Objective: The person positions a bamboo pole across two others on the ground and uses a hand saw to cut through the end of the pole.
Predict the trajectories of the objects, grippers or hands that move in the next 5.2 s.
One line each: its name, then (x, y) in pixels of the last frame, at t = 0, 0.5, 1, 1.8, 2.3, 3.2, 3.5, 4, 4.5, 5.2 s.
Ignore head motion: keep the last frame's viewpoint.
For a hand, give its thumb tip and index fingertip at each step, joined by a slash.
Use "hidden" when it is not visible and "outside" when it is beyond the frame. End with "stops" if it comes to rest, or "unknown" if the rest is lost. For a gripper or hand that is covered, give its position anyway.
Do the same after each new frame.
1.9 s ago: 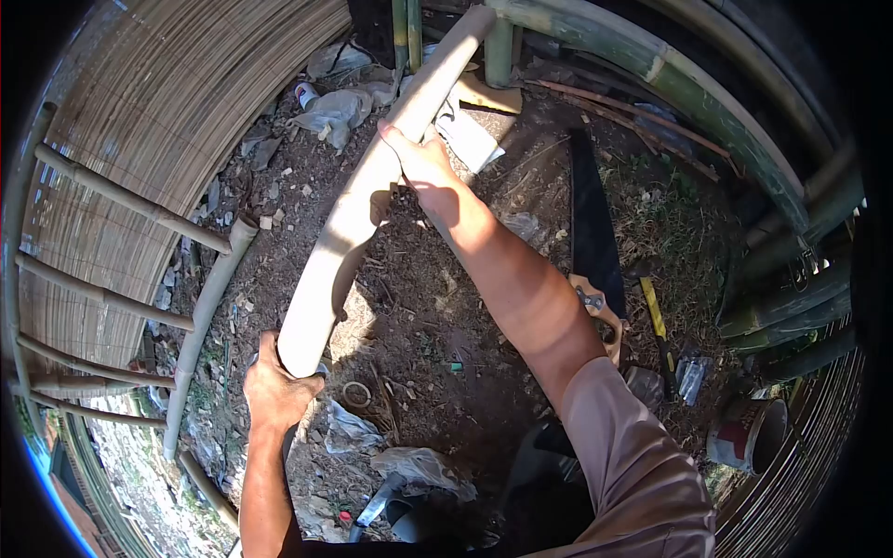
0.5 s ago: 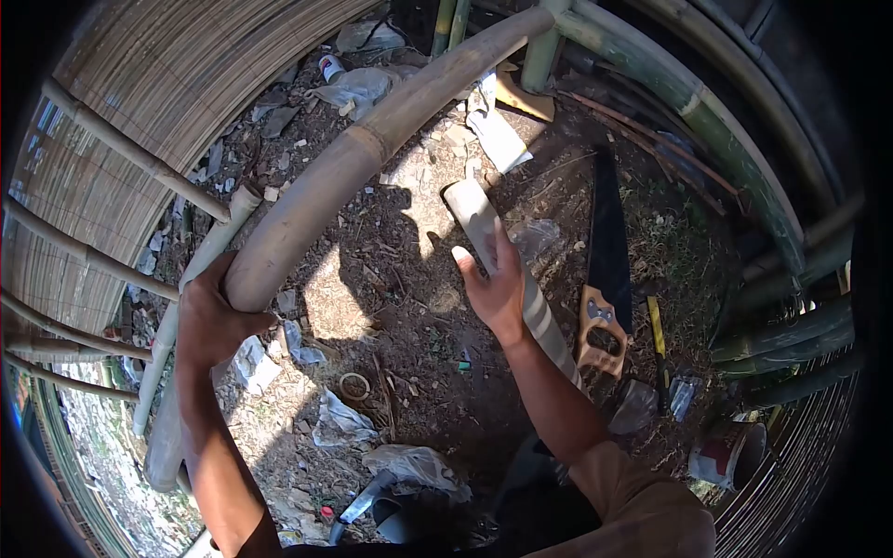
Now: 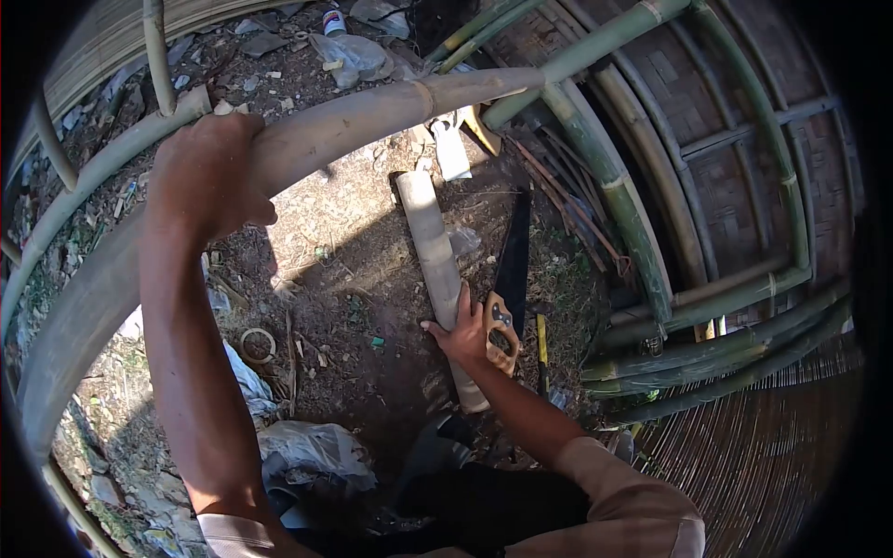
long pale bamboo pole: (272, 156) (228, 157) (226, 161) (230, 163) (228, 165) (232, 167) stops
left hand: (251, 206)/(253, 147) (245, 189)/(243, 119) (246, 190)/(241, 126) (250, 198)/(241, 132) (251, 195)/(244, 130) (253, 196)/(246, 131) (250, 201)/(248, 135) (252, 203)/(247, 139) stops

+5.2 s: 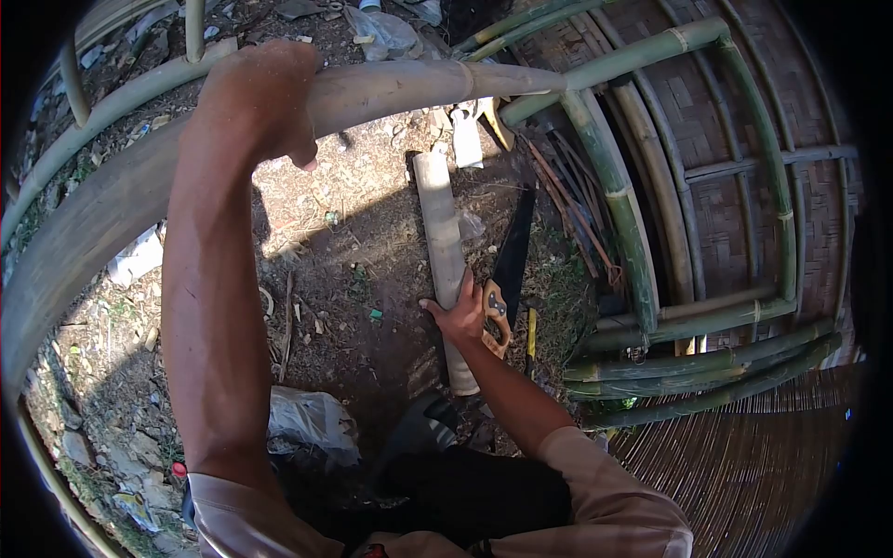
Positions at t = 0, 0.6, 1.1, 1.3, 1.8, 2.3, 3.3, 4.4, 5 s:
long pale bamboo pole: (279, 110) (283, 113) (284, 114) (283, 115) (290, 139) (300, 192) (239, 253) (277, 199) (278, 199)
left hand: (292, 149)/(296, 85) (292, 158)/(302, 85) (291, 159)/(301, 89) (292, 158)/(302, 88) (275, 184)/(289, 114) (239, 270)/(239, 200) (256, 310)/(216, 252) (242, 254)/(205, 223) (236, 257)/(202, 225)

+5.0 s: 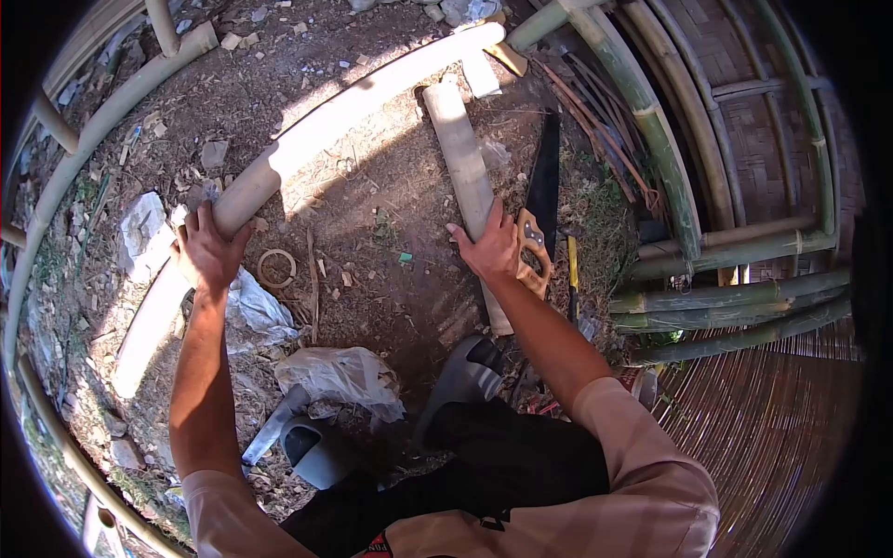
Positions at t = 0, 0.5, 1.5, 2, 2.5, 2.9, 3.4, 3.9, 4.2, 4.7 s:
long pale bamboo pole: (283, 158) (278, 160) (273, 173) (310, 166) stops
left hand: (248, 225)/(208, 202) (248, 226)/(205, 202) (245, 232)/(204, 205) (151, 294)/(112, 282) unknown
right hand: (454, 229)/(503, 199) (453, 230)/(503, 197) (456, 231)/(500, 196) (487, 275)/(515, 206) (702, 448)/(699, 407) unknown

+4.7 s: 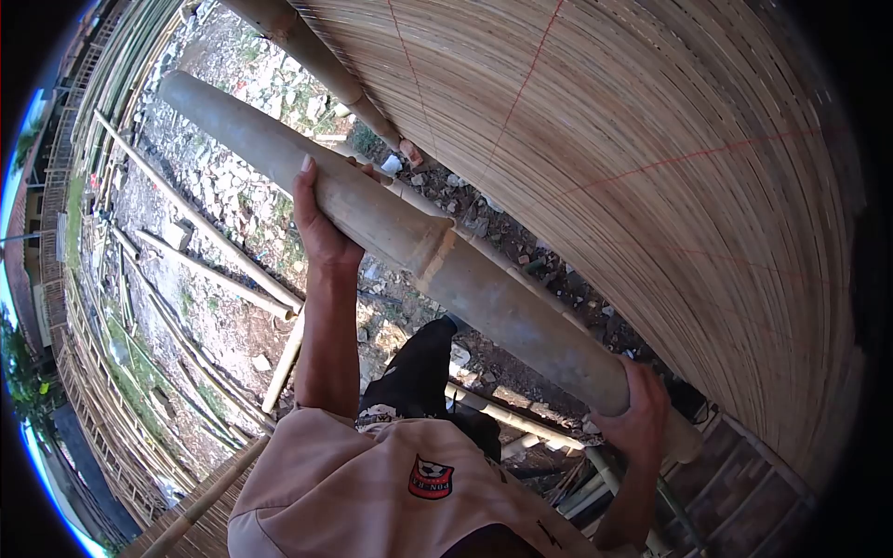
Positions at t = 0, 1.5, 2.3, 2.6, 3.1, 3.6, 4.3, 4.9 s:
ladder-like pale bamboo frame: (433, 251) (567, 283) stops
left hand: (302, 164)/(343, 157) (387, 120)/(404, 131) (510, 406)/(502, 381) (485, 451)/(481, 423) (513, 460)/(507, 441) (429, 491)/(415, 478) (499, 506)/(494, 493) (391, 502)/(380, 495)
right hand: (599, 409)/(621, 356) (619, 352)/(683, 343) (433, 535)/(433, 550) (437, 546)/(430, 557) outside outside outside outside

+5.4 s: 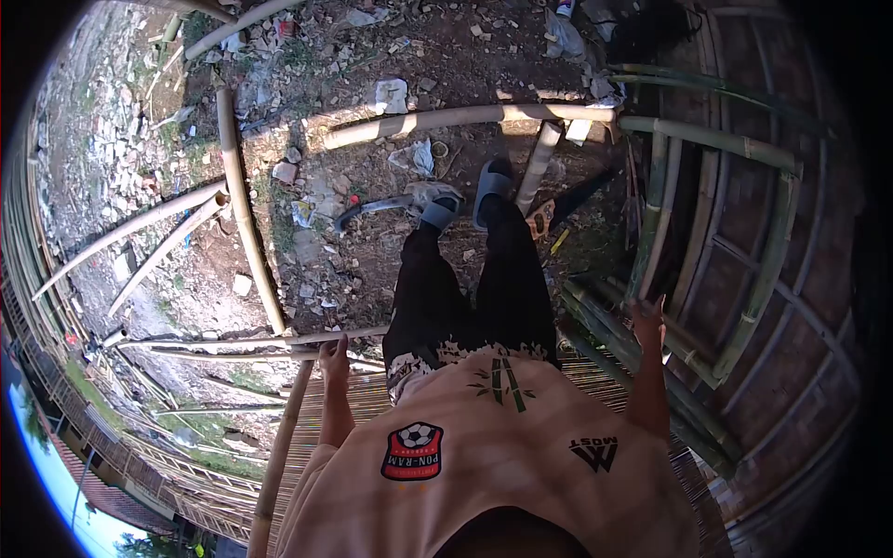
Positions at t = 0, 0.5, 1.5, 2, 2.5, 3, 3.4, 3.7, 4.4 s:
left hand: (343, 334)/(338, 341) (348, 334)/(340, 338) (389, 336)/(374, 334) (390, 330)/(377, 329) (399, 350)/(381, 349) (381, 395)/(374, 394) (390, 427)/(387, 430) (350, 400)/(348, 404) (260, 235)/(239, 244)
right hand: (633, 302)/(666, 292) (582, 310)/(613, 291) (558, 353)/(572, 338) (546, 369)/(551, 365) (545, 367)/(552, 360) (560, 343)/(575, 326) (535, 315)/(553, 294) (479, 312)/(502, 292) (403, 245)/(417, 219)

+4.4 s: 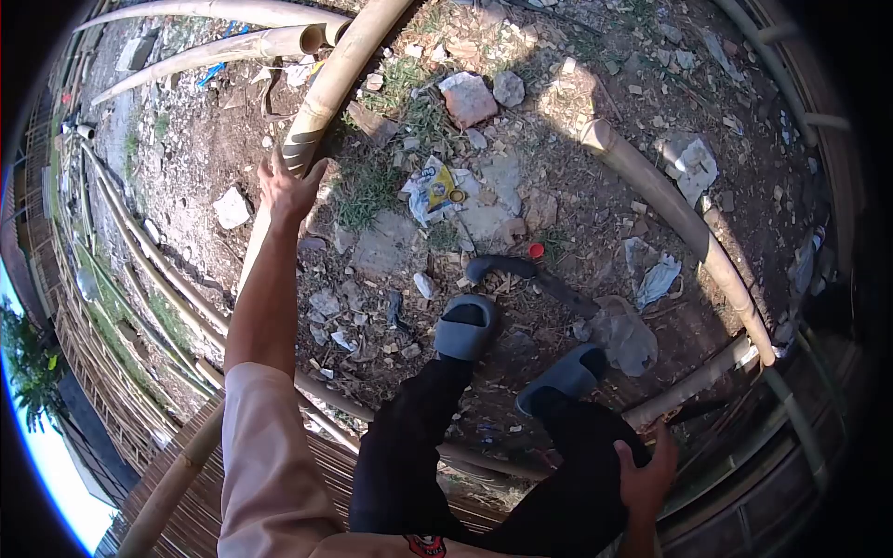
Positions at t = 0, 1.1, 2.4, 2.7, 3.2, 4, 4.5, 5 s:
long pale bamboo pole: (698, 234) (698, 234) (698, 234) (698, 234) (705, 252) (692, 256) (714, 214) (712, 201)
long tan bamboo pole: (328, 91) (582, 251) (655, 283) (655, 284) (607, 261) (590, 261) stops
left hand: (325, 164)/(275, 146) (427, 266)/(440, 236) (632, 300)/(656, 269) (642, 299)/(664, 273) (636, 304)/(658, 275) (636, 317)/(654, 289) stops
right hand: (618, 447)/(663, 422) (686, 288)/(703, 266) (708, 333)/(697, 337) (714, 328)/(705, 331) (739, 313)/(767, 309) (718, 320)/(741, 304) (727, 259)/(750, 234) (730, 250)/(752, 235)

